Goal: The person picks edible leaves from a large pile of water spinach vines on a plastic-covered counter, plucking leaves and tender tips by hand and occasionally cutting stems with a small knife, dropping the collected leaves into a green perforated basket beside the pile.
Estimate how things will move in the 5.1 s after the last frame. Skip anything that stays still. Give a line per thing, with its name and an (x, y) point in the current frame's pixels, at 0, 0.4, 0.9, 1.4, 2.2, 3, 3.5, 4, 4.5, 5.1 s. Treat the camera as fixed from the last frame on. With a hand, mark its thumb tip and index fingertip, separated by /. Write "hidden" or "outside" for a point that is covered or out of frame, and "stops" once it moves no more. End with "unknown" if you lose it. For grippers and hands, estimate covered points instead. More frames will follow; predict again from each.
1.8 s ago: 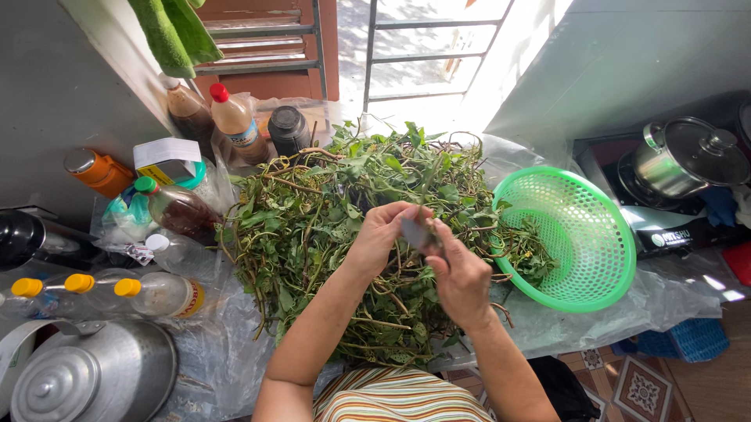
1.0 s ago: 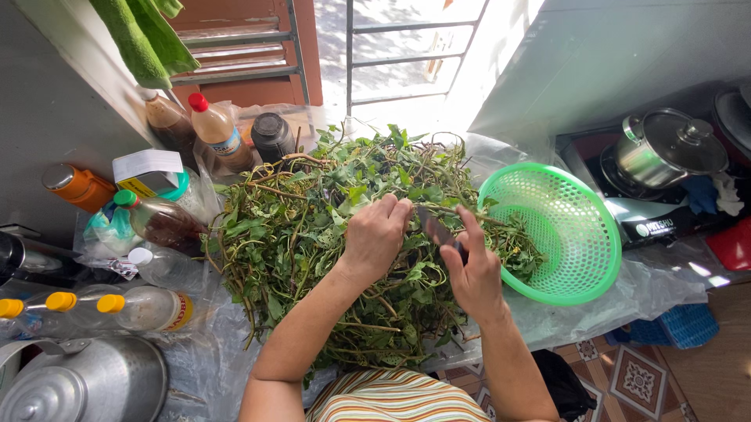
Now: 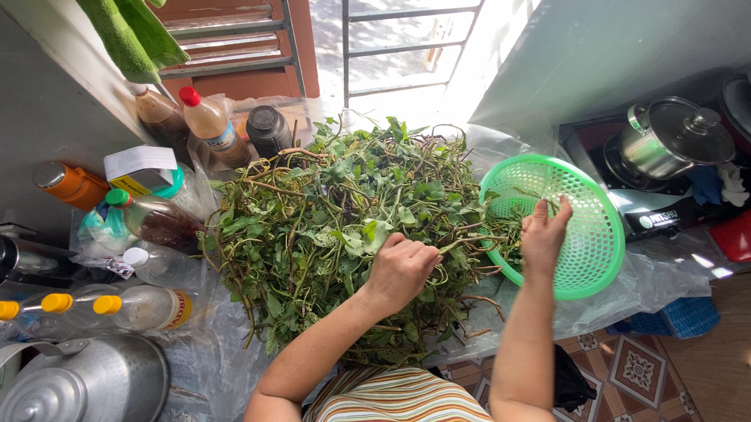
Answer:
small knife with black handle: (546, 197) (453, 237) (473, 227) (500, 208) (510, 196) (437, 216) (394, 228) (428, 169) (404, 188) (468, 169)
leafy water spinach vine: (432, 249) (418, 224) (421, 216) (441, 212) (445, 210) (404, 234) (369, 227) (347, 197) (377, 226) (417, 218)
left hand: (440, 258)/(434, 258) (427, 230)/(423, 225) (417, 232)/(408, 199) (398, 221)/(402, 196) (413, 226)/(412, 214) (388, 243)/(388, 235) (359, 236)/(360, 224) (319, 214)/(328, 214) (337, 217)/(347, 202) (394, 244)/(394, 241)
right hand: (541, 199)/(553, 192) (458, 248)/(471, 211) (472, 231)/(467, 222) (511, 224)/(489, 214) (511, 209)/(505, 202) (524, 191)/(537, 179) (412, 241)/(393, 219) (435, 182)/(436, 179) (414, 204)/(413, 186) (467, 187)/(468, 178)

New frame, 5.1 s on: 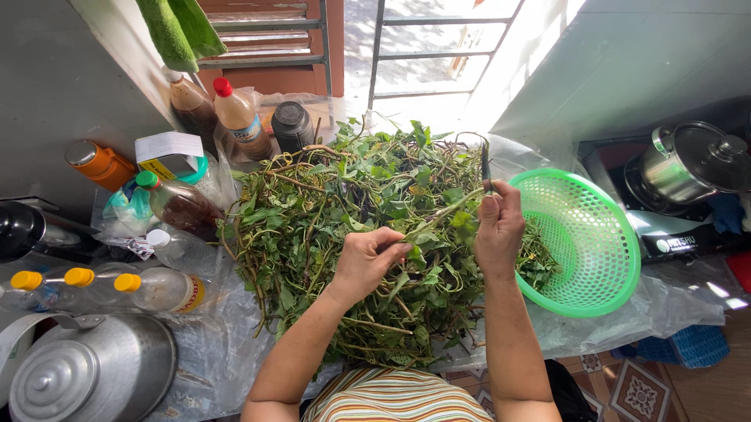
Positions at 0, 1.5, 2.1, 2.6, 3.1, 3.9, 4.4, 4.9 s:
small knife with black handle: (487, 178) (435, 195) (415, 212) (399, 225) (540, 178) (557, 198) (529, 209) (504, 218)
leafy water spinach vine: (432, 223) (399, 231) (396, 237) (377, 248) (395, 240) hidden hidden hidden
leafy water spinach vine: hidden hidden hidden hidden hidden (411, 173) (390, 180) (386, 209)
left hand: (407, 247)/(407, 244) (376, 249)/(380, 245) (373, 248)/(378, 245) (372, 229)/(381, 227) (371, 226)/(380, 217) (415, 170)/(408, 159) (365, 141)/(363, 145) (319, 152)/(319, 152)
right hand: (485, 197)/(486, 187) (443, 209)/(451, 191) (482, 229)/(469, 200) (412, 239)/(413, 220) (538, 190)/(549, 185) (547, 207)/(563, 203) (418, 244)/(416, 218) (455, 241)/(446, 245)

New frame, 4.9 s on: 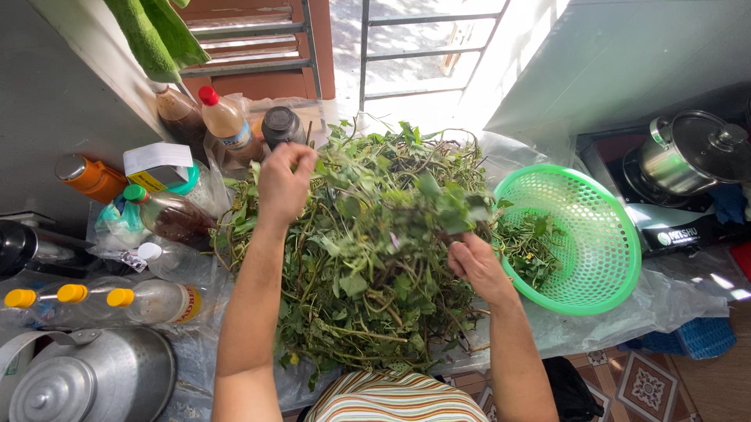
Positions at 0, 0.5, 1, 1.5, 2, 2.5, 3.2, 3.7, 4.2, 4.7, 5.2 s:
small knife with black handle: (501, 217) (478, 226) (416, 237) (421, 240) (440, 221) (436, 207) (456, 205) (469, 203) (499, 199) (485, 209) (472, 219)
leafy water spinach vine: (381, 211) (429, 222) (420, 218) (360, 165) (416, 185) (427, 207) (441, 198) (428, 208) (443, 201) (432, 222) (413, 218)
left hand: (312, 157)/(312, 156) (389, 209)/(386, 205) (414, 226)/(411, 221) (335, 91)/(338, 99) (398, 173)/(396, 174) (417, 219)/(411, 199) (405, 214)/(406, 211) (373, 183)/(380, 169) (395, 215)/(407, 193) (409, 221)/(416, 216) (383, 226)/(394, 215)
right hand: (452, 242)/(444, 245) (460, 230)/(473, 215) (422, 246)/(424, 227) (420, 251)/(429, 240) (444, 240)/(454, 199) (440, 218)/(447, 197) (495, 218)/(492, 190) (472, 213)/(474, 201) (501, 208)/(499, 196) (546, 199)/(540, 193) (485, 217)/(461, 190)

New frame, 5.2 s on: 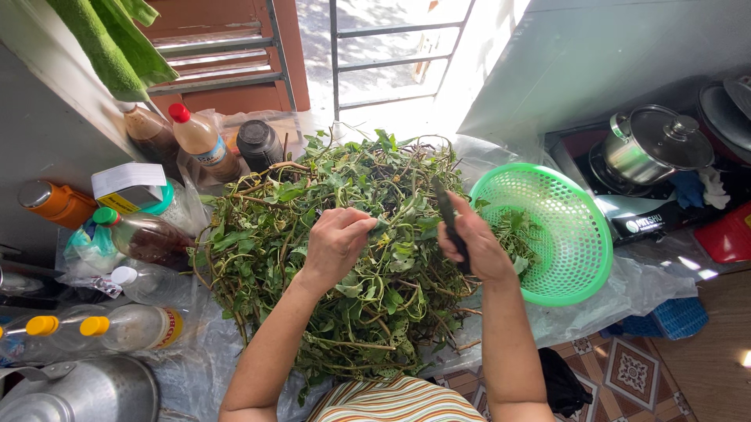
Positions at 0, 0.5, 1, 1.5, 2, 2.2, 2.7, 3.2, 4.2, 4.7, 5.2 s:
small knife with black handle: (451, 220) (412, 213) (456, 180) (389, 228) (398, 217) (494, 184) (400, 236) (437, 196) (423, 210) (510, 183) (488, 191)
leafy water spinach vine: (393, 223) (371, 229) (411, 225) (394, 224) (398, 213) (391, 222) (409, 231) (416, 203) (409, 227) (424, 256) hidden
left hand: (365, 233)/(375, 221) (344, 258)/(347, 223) (393, 238)/(390, 236) (377, 240)/(384, 228) (390, 235)/(382, 239) (384, 231)/(378, 230) (403, 241)/(404, 229) (373, 214)/(372, 207) (402, 211)/(404, 216) (424, 264)/(423, 261) (369, 201)/(379, 187)
right hand: (463, 217)/(439, 192) (418, 211)/(406, 209) (457, 195)/(468, 189) (410, 237)/(406, 213) (403, 229)/(416, 216) (489, 199)/(499, 195) (420, 241)/(418, 217) (445, 208)/(449, 195) (427, 221)/(431, 198) (505, 193)/(515, 189) (488, 213)/(492, 204)

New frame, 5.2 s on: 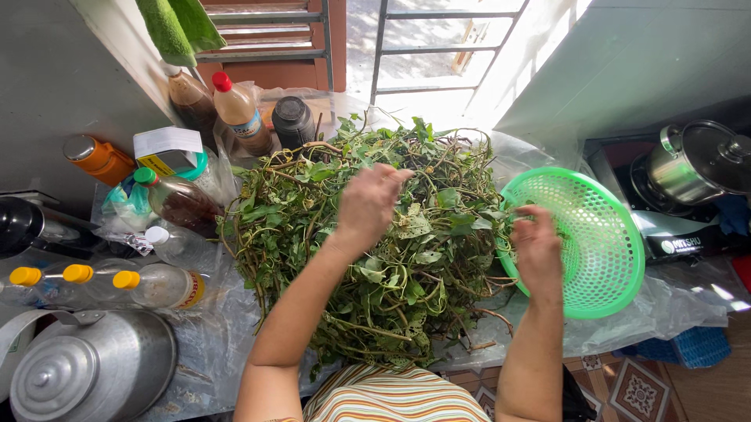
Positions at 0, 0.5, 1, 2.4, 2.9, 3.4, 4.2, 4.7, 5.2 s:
small knife with black handle: (520, 193) (495, 200) (466, 207) (486, 192) (559, 200) (482, 222) (495, 216) (503, 211) (578, 195)
leafy water spinach vine: hidden (383, 162) (396, 172) (391, 253) (413, 256) (437, 228) (457, 226) (455, 218) (432, 215)
left hand: (396, 190)/(408, 177) (368, 150)/(369, 140) (377, 133)/(381, 130) (381, 228)/(387, 221) (403, 232)/(405, 234) (417, 231)/(428, 229) (445, 238)/(449, 232) (430, 222)/(431, 218) (424, 224)/(422, 221)
right hand: (517, 216)/(521, 207) (436, 239)/(427, 218) (449, 223)/(453, 193) (482, 207)/(495, 199) (561, 202)/(574, 191) (480, 226)/(470, 217) (491, 233)/(485, 209) (497, 216)/(500, 204) (572, 203)/(617, 197)

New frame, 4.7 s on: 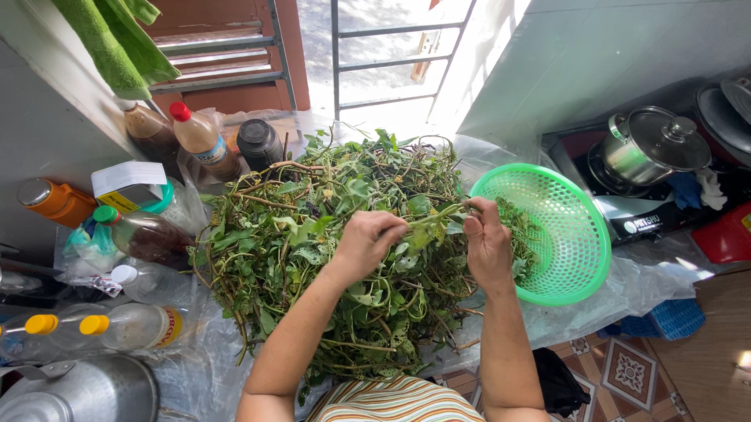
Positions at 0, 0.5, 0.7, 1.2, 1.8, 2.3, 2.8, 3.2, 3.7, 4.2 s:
small knife with black handle: (473, 211) (542, 188) (519, 194) (453, 210) (462, 206) (434, 221) (407, 234) (423, 222) (474, 216) (447, 231)
leafy water spinach vine: (428, 223) (406, 222) (420, 219) (408, 213) (426, 228) (401, 231) (393, 228) (391, 220) (411, 203) (409, 222)
left hand: (405, 229)/(405, 225) (399, 232)/(397, 229) (407, 232)/(404, 228) (378, 228)/(372, 197) (412, 236)/(410, 230) (391, 236)/(393, 235) (390, 230)/(387, 228) (385, 229)/(376, 219) (368, 209)/(358, 197) (393, 227)/(388, 217)
right hand: (467, 216)/(470, 204) (537, 196)/(578, 186) (468, 225)/(463, 199) (453, 222)/(458, 206) (461, 219)/(469, 205) (497, 208)/(532, 184) (417, 245)/(416, 225) (429, 235)/(437, 216) (484, 225)/(469, 218) (455, 228)/(439, 230)

